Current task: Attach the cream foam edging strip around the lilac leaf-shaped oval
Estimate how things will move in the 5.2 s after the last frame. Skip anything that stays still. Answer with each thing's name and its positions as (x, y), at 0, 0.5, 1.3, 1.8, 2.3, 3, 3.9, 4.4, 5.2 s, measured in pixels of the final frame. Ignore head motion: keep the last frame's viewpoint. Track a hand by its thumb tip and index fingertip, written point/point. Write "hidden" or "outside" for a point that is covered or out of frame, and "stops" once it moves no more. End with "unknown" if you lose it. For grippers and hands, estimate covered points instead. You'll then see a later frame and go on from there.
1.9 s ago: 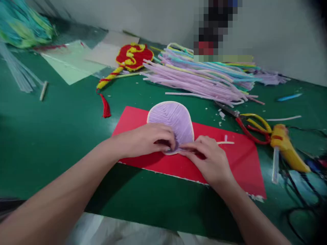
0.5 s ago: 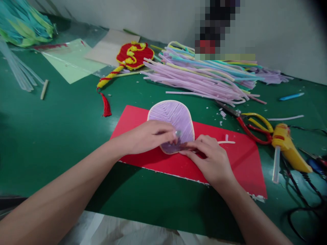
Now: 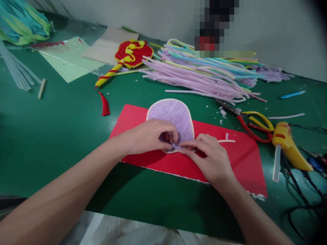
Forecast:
right hand: (182, 147)/(180, 146) (181, 147)/(180, 146) (182, 147)/(187, 151) stops

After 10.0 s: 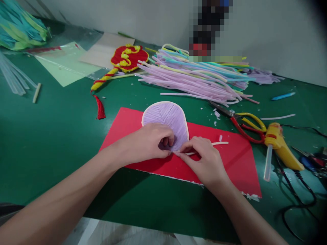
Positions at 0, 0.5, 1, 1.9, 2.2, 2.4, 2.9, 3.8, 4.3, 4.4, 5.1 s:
left hand: (168, 152)/(168, 148) (168, 151)/(168, 148) (168, 147)/(168, 148) (168, 147)/(169, 149) (168, 147)/(169, 148) (169, 148)/(169, 146) (169, 145)/(169, 145) (170, 146)/(168, 145) stops

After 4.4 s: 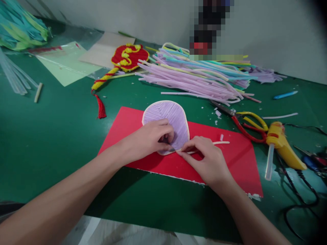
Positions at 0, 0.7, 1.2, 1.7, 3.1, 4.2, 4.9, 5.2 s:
left hand: (171, 146)/(169, 144) (171, 147)/(169, 145) (166, 134)/(170, 139) (164, 119)/(166, 123) (168, 146)/(172, 145) stops

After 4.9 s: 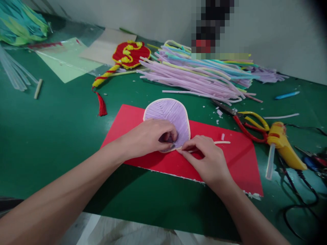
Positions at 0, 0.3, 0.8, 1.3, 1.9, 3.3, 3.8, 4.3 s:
lilac leaf-shaped oval: (169, 120) (169, 120) (170, 126) (170, 124) (179, 125) (185, 117) (189, 113) (192, 106)
cream edging strip: (177, 149) (177, 149) (178, 152) (179, 150) (186, 164) (184, 156) (186, 153) (182, 147)
left hand: (170, 145)/(172, 142) (171, 145)/(172, 143) (164, 115)/(164, 123) (151, 107)/(148, 111) (158, 107)/(155, 101) unknown
right hand: (180, 149)/(183, 152) (181, 149)/(183, 151) (193, 143)/(194, 147) (191, 122)/(187, 123) (208, 129)/(198, 125) (210, 128)/(203, 120) (213, 125)/(205, 117) (218, 119)/(208, 112)

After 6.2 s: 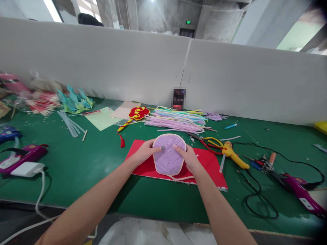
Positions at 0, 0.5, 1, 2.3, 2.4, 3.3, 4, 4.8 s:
lilac leaf-shaped oval: (169, 154) (169, 156) (171, 152) (168, 155) (168, 155) (166, 161) (166, 165) (165, 168)
cream edging strip: (171, 176) (171, 177) (171, 174) (170, 177) (170, 177) (172, 184) (173, 187) (174, 190)
left hand: (164, 149)/(165, 143) (164, 150)/(165, 146) (166, 152)/(167, 143) (164, 149)/(165, 144) (164, 149)/(165, 144) (161, 143)/(161, 145) (164, 146)/(166, 146) (160, 145)/(161, 151)
right hand: (173, 146)/(172, 143) (173, 145)/(171, 144) (177, 142)/(174, 141) (173, 146)/(171, 144) (173, 147)/(171, 144) (169, 151)/(168, 150) (168, 153)/(166, 151) (167, 156)/(164, 154)

